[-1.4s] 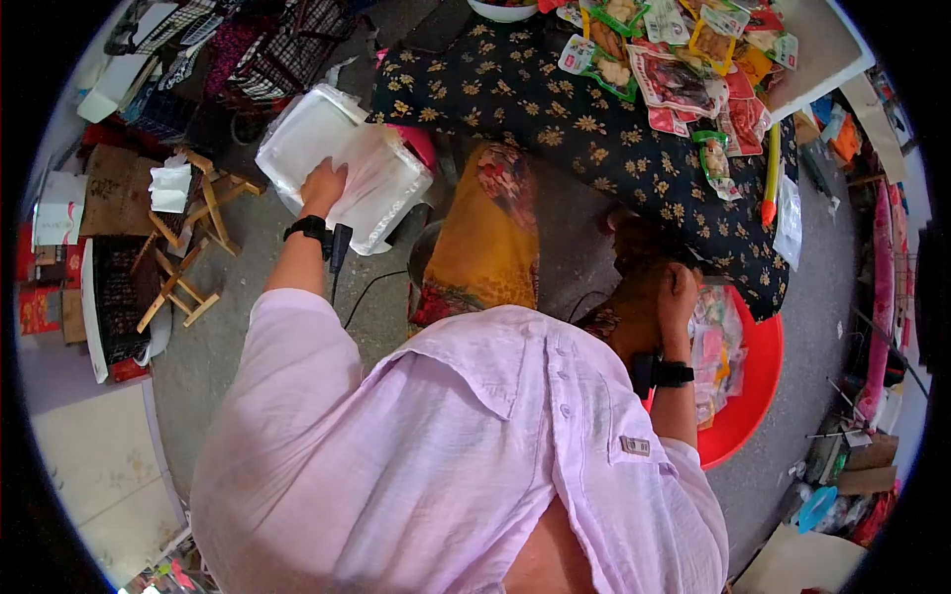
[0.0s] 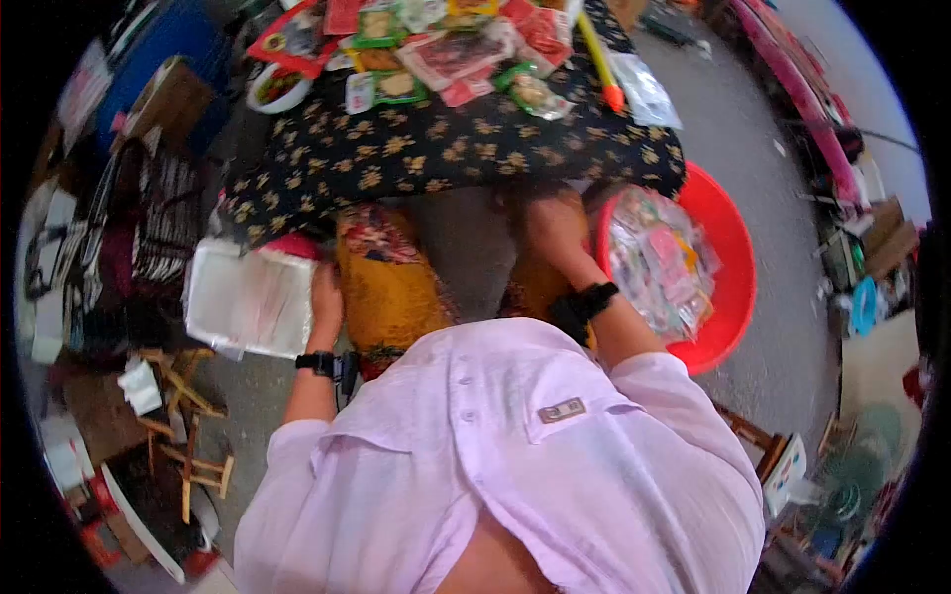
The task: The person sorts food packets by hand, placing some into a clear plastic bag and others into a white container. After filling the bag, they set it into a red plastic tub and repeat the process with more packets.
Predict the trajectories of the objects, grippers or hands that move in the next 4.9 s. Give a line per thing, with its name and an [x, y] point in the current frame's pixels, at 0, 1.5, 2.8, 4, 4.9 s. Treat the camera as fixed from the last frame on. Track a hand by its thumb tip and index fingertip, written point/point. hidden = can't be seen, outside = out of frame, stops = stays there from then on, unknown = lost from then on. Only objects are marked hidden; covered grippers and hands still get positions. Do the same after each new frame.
large red food packet with clear window and yellow label: [293, 39] [293, 39] [293, 39] outside [573, 205]
left hand: [335, 272]/[333, 261] outside [346, 215]/[363, 173] outside [473, 225]/[474, 199]
right hand: [533, 219]/[534, 217] [531, 224]/[533, 219] [527, 220]/[527, 214] [541, 215]/[539, 204] [606, 217]/[595, 193]

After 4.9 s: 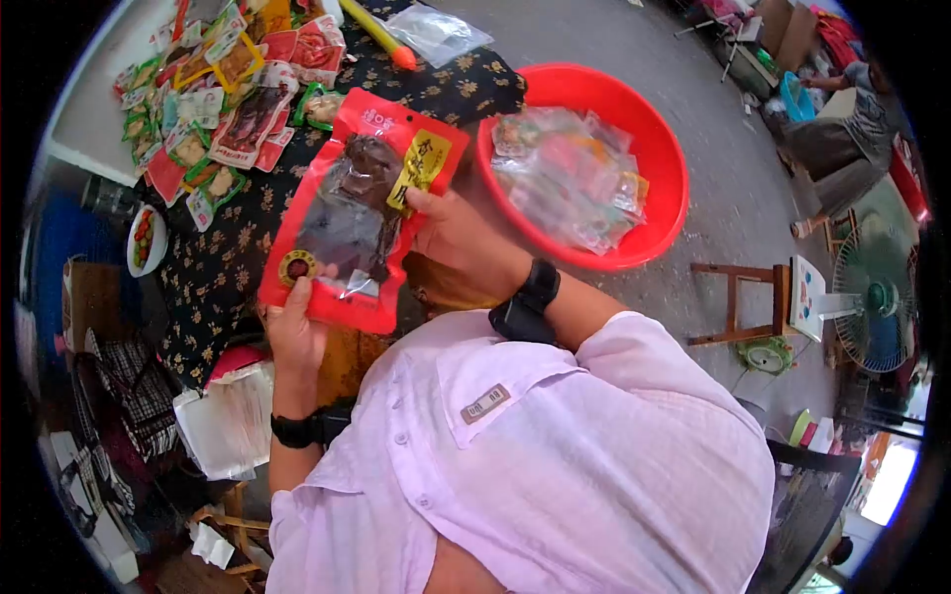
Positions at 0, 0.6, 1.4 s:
large red food packet with clear window and yellow label: [358, 209] [468, 185] [554, 236]
left hand: [303, 280]/[295, 256] [404, 265]/[409, 248] [305, 312]/[306, 301]
right hand: [412, 190]/[394, 173] [497, 169]/[484, 157] [571, 223]/[564, 223]

